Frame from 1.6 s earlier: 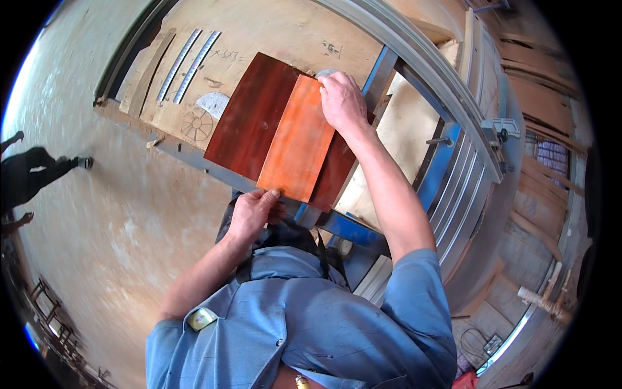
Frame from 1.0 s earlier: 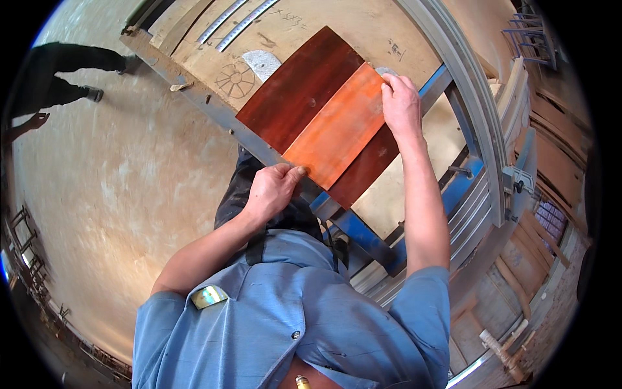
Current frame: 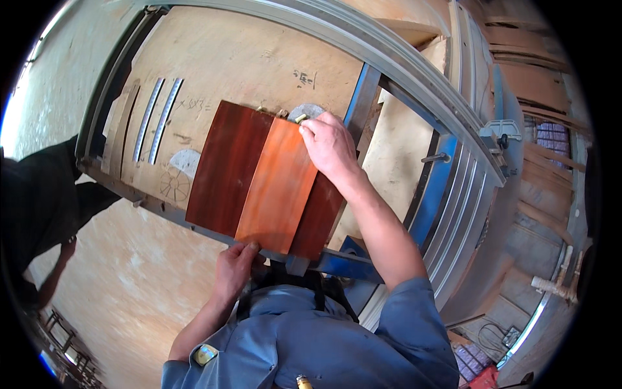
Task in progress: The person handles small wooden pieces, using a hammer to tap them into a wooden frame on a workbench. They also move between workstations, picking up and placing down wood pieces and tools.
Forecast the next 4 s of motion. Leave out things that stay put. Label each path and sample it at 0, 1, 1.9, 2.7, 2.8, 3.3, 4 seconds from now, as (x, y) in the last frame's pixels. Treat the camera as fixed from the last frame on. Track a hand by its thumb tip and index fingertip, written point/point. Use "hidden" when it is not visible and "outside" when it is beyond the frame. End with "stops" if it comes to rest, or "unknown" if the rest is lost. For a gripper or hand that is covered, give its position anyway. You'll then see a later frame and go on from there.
orange wooden panel: (278, 187) (277, 188) (280, 186) (291, 185) (289, 185) (285, 187) (279, 186)
left hand: (255, 244)/(261, 257) (250, 252)/(256, 263) (256, 247)/(260, 262) (269, 235)/(272, 241) (268, 236)/(272, 240) (263, 236)/(268, 242) (258, 237)/(263, 249)
right hand: (303, 128)/(308, 129) (301, 136)/(303, 127) (311, 128)/(311, 125) (319, 118)/(321, 111) (318, 118)/(321, 111) (314, 118)/(316, 111) (316, 127)/(316, 121)

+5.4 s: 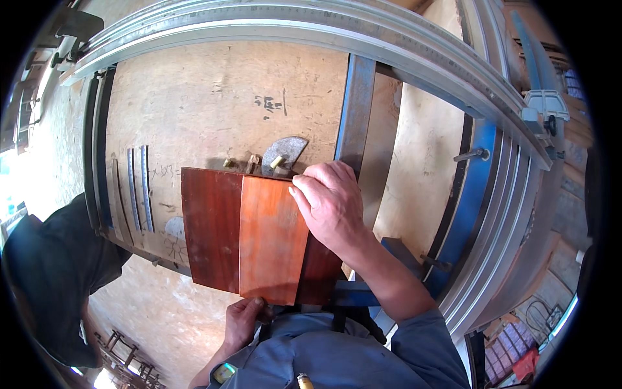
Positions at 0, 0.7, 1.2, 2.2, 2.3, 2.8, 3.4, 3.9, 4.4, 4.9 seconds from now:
orange wooden panel: (273, 240) (273, 238) (274, 239) (283, 234) (283, 234) (284, 231) (283, 233) stops
left hand: (259, 299)/(268, 307) (260, 296)/(270, 309) (265, 290)/(275, 300) (283, 291)/(293, 294) (278, 288)/(288, 292) (274, 280)/(284, 286) (273, 281)/(280, 283) (273, 280)/(285, 288) (272, 280)/(281, 291) (271, 281)/(282, 286)
right hand: (295, 190)/(299, 183) (295, 182)/(294, 174) (289, 175)/(293, 161) (297, 157)/(302, 139) (298, 155)/(304, 138) (299, 154)/(306, 136) (300, 157)/(305, 141) stops

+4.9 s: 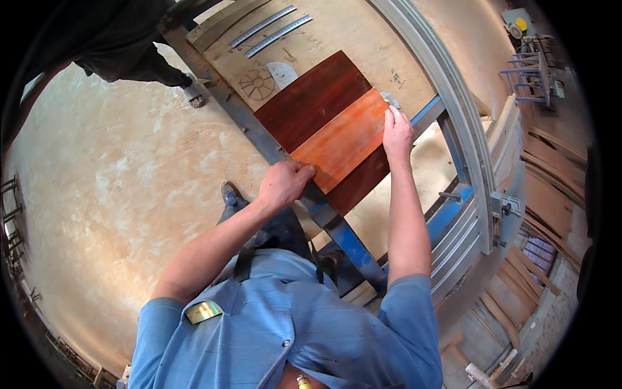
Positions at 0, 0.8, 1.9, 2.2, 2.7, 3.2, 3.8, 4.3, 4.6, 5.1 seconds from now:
orange wooden panel: (343, 140) (337, 186) (170, 172) (167, 161) (165, 128) (100, 145) (61, 154) (36, 182) (27, 168) (17, 159)
left hand: (312, 168)/(305, 184) (279, 209)/(275, 214) (120, 200)/(123, 193) (125, 195)/(127, 192) (117, 171)/(123, 160) (75, 186)/(78, 177) (54, 192)/(55, 188) (41, 208)/(43, 205) (29, 191)/(31, 189) (15, 179)/(17, 177)
right hand: (389, 110)/(392, 108) (400, 171)/(397, 164) (236, 146)/(232, 138) (226, 128)/(220, 123) (231, 87)/(223, 81) (134, 98)/(136, 97) (73, 126)/(75, 129) (31, 155)/(34, 158) (25, 145)/(28, 147) (18, 140)/(19, 142)

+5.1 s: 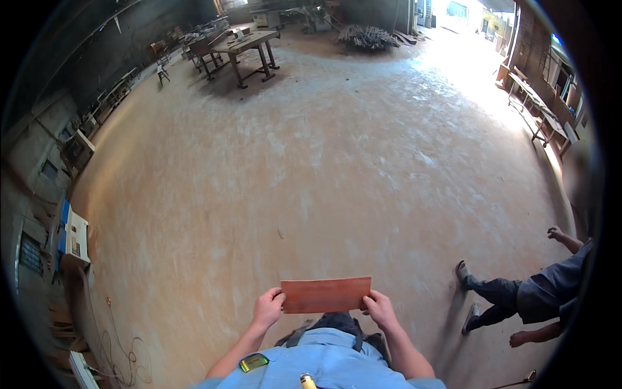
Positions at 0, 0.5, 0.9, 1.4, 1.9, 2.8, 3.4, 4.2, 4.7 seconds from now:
orange wooden panel: (326, 295) (313, 181) (336, 115) (313, 76) (315, 55) (290, 37) (269, 36) stops
left hand: (283, 294)/(285, 291) (280, 189)/(283, 189) (311, 111)/(312, 111) (293, 87)/(296, 88) (300, 58)/(301, 60) (283, 40)/(284, 41) (267, 39)/(268, 40) (256, 42)/(258, 44) (257, 46)/(258, 44)
right hand: (366, 296)/(361, 296) (346, 177)/(343, 181) (360, 131)/(357, 134) (332, 72)/(332, 76) (331, 56)/(329, 58) (320, 39)/(320, 42) (319, 35)/(319, 36) (301, 30)/(302, 31) (291, 28)/(292, 29)

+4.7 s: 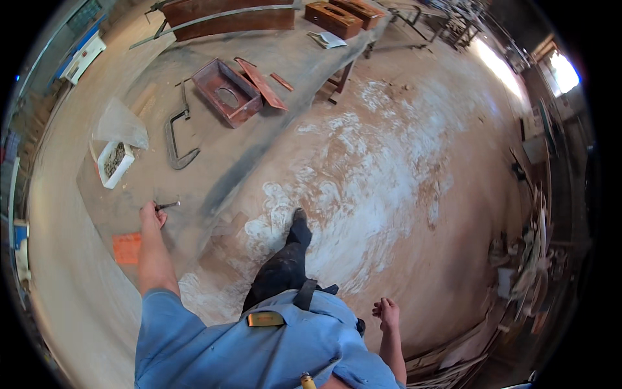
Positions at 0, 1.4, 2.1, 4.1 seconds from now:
slim dark-handled chisel: (163, 206) (340, 70) (372, 97) (472, 39)
left hand: (153, 203)/(153, 208) (331, 89)/(327, 88) (365, 114)/(366, 116) (470, 42)/(467, 42)
right hand: (383, 298)/(379, 300) (411, 120)/(408, 125) (447, 141)/(444, 145) (499, 88)/(498, 88)

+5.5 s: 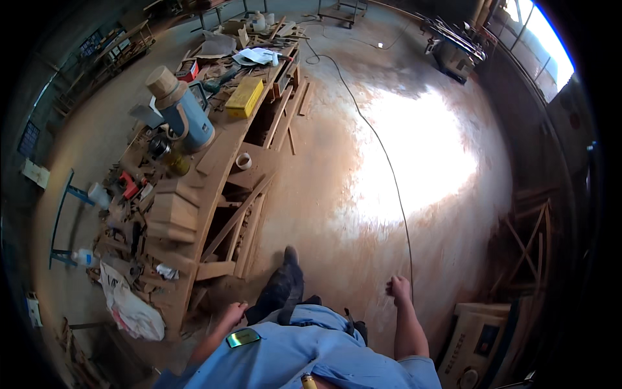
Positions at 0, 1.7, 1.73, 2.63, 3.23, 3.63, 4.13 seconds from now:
slim dark-handled chisel: hidden (351, 152) (341, 152) (361, 264) (382, 336) outside hidden
small hammer: hidden (273, 37) (279, 31) (245, 151) (226, 310) (203, 339) (170, 379)
left hand: (249, 302)/(247, 310) (339, 154)/(352, 152) (334, 154)/(347, 153) (359, 260)/(365, 257) (371, 332)/(377, 330) outside unknown
right hand: (393, 275)/(390, 277) (282, 35)/(280, 35) (284, 32)/(282, 31) (297, 132)/(302, 129) (234, 304)/(232, 297) (205, 341)/(205, 337) (176, 381)/(176, 379)

